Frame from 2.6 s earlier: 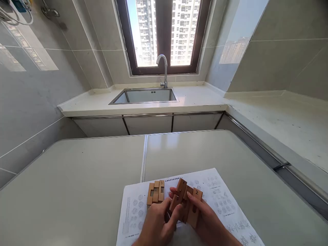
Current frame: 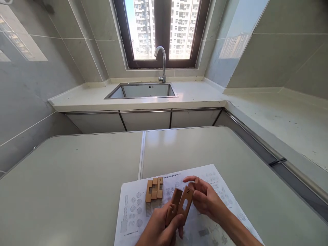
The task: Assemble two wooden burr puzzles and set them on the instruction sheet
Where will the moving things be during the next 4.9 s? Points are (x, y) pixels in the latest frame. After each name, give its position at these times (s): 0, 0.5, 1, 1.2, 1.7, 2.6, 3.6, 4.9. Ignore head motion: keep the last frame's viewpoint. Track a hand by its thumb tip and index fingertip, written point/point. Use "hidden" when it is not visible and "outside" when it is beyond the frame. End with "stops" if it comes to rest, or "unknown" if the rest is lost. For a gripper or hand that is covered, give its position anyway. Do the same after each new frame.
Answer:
dark flat wooden puzzle piece: (174, 204) (168, 194) (175, 197) (174, 197) (172, 199) (172, 196) (171, 196) (184, 207)
dark slotted wooden puzzle piece: (185, 204) (185, 179) (178, 183) (178, 185) (176, 189) (174, 196) (172, 199) (183, 208)
dark slotted wooden puzzle piece: (197, 182) (206, 183) (200, 192) (200, 197) (195, 203) (191, 208) (194, 208) (200, 176)
left hand: (186, 214)/(180, 228) (170, 201)/(177, 204) (175, 204)/(180, 214) (173, 203)/(178, 213) (172, 200)/(178, 211) (172, 200)/(176, 213) (176, 206)/(177, 217) (180, 214)/(182, 218)
right hand: (193, 191)/(185, 184) (193, 179)/(192, 185) (185, 189)/(184, 192) (183, 193)/(182, 194) (184, 199)/(180, 197) (182, 206)/(177, 207) (182, 210)/(182, 201) (201, 172)/(202, 183)

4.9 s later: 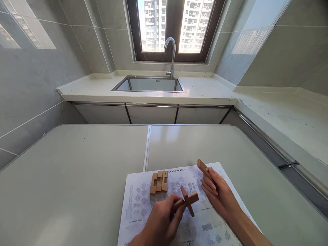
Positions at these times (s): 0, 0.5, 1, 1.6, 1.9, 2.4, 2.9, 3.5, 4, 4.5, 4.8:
dark flat wooden puzzle piece: (189, 200) (177, 199) (176, 202) (178, 203) (176, 202) (177, 199) (177, 195) (178, 195) (178, 193) (199, 174) (204, 169)
dark slotted wooden puzzle piece: (187, 201) (186, 196) (181, 194) (181, 194) (186, 191) (186, 191) (185, 188) (185, 191) (186, 189) (203, 169) (212, 164)
dark slotted wooden puzzle piece: (206, 172) (198, 180) (190, 192) (186, 192) (184, 192) (184, 192) (182, 190) (182, 191) (182, 190) (198, 168) (208, 163)
left hand: (184, 206)/(186, 210) (182, 202)/(182, 207) (177, 197)/(176, 205) (178, 196)/(176, 205) (177, 198)/(176, 204) (176, 198)/(178, 201) (174, 199)/(177, 198) (175, 197)/(177, 200) (179, 199)/(183, 196) (183, 206)/(182, 201) (180, 206)/(183, 205)
right hand: (208, 168)/(208, 179) (203, 180)/(198, 185) (196, 187)/(186, 187) (192, 191)/(180, 179) (190, 195)/(178, 179) (190, 195)/(179, 176) (189, 194)/(179, 177) (187, 200)/(181, 180) (188, 197)/(181, 178) (203, 173)/(201, 161) (213, 166)/(211, 160)

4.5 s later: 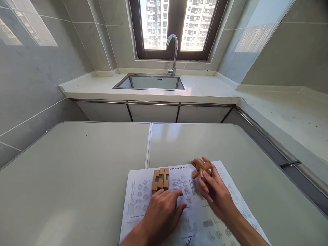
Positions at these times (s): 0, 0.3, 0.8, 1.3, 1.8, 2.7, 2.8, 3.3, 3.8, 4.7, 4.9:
dark flat wooden puzzle piece: (200, 170) (205, 166) (209, 164) (215, 162) stops
dark slotted wooden puzzle piece: (204, 166) (213, 162) (217, 160) (213, 162) stops
dark slotted wooden puzzle piece: (199, 165) (209, 160) (213, 159) stops
light notched wooden block: (155, 180) (155, 180) (155, 180) (155, 180) (155, 180) (156, 185) (156, 185) (157, 187) (160, 192) (162, 194) (165, 195)
light notched wooden block: (161, 178) (161, 178) (161, 178) (161, 178) (161, 178) (161, 178) (161, 178) (162, 184) (166, 194) stops
light notched wooden block with mark: (166, 178) (166, 178) (166, 178) (166, 178) (166, 178) (166, 178) (166, 178) (168, 182) (173, 191) (180, 190) (179, 184)
left hand: (183, 202)/(183, 197) (181, 202)/(183, 201) (179, 201)/(181, 206) (178, 200)/(182, 207) (179, 200)/(181, 207) (166, 189)/(166, 165) (166, 189)/(167, 166) (167, 196)/(171, 172) (165, 211)/(166, 178) (167, 211)/(161, 181) (170, 215)/(164, 183)
right hand: (204, 170)/(201, 159) (214, 163)/(212, 157) (218, 161)/(219, 159) (211, 168)/(207, 158) (187, 188)/(181, 191) (185, 191)/(180, 192) (185, 191)/(180, 192) (185, 190)/(180, 193) (182, 197)/(178, 195) (180, 199)/(181, 195) (187, 192)/(179, 187)

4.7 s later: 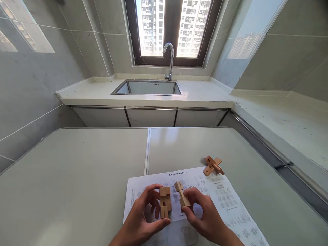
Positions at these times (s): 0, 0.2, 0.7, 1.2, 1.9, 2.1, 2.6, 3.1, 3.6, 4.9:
light notched wooden block: (165, 202) (167, 203) (168, 204) (169, 205) (170, 208) (169, 208) (169, 209) (169, 209) (160, 197) (166, 204)
light notched wooden block: (169, 204) (169, 204) (169, 204) (169, 204) (169, 204) (169, 204) (169, 204) (169, 204) (169, 204) (177, 211)
light notched wooden block with mark: (182, 196) (181, 191) (171, 206) (170, 208) (170, 205) (170, 206) (170, 206) (171, 207) (159, 192) (165, 197)
left hand: (169, 219)/(163, 188) (173, 223)/(166, 190) (174, 226)/(169, 193) (174, 231)/(169, 196) (176, 236)/(170, 199) (175, 236)/(171, 200) (175, 237)/(171, 201) (174, 238)/(172, 203) (167, 210)/(158, 186) (172, 222)/(165, 190)
right hand: (182, 206)/(183, 202) (189, 199)/(180, 194) (177, 210)/(174, 204) (175, 213)/(173, 207) (175, 210)/(173, 204) (177, 209)/(175, 205) (176, 209)/(175, 206) (176, 209)/(175, 206) (176, 208)/(174, 204) (184, 213)/(179, 202)

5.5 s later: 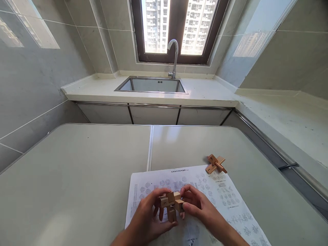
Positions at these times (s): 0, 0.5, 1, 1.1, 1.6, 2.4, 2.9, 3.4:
light notched wooden block: (171, 206) (172, 208) (174, 208) (174, 208) (172, 209) (194, 176) (203, 169) (203, 169)
light notched wooden block: (179, 205) (179, 206) (177, 210) (177, 210) (175, 206) (194, 177) (204, 172) (204, 171)
light notched wooden block with mark: (171, 199) (171, 200) (175, 203) (175, 203) (172, 201) (194, 174) (204, 169) (204, 168)
left hand: (175, 224)/(171, 195) (176, 226)/(173, 196) (176, 228)/(176, 200) (177, 228)/(176, 199) (176, 230)/(172, 194) (175, 219)/(171, 189) (174, 213)/(172, 192) (171, 206)/(174, 197)
right hand: (183, 205)/(183, 199) (183, 207)/(184, 200) (181, 213)/(181, 196) (181, 213)/(180, 195) (179, 205)/(173, 201) (199, 177)/(196, 187) (206, 172)/(203, 175) (192, 183)/(193, 189)

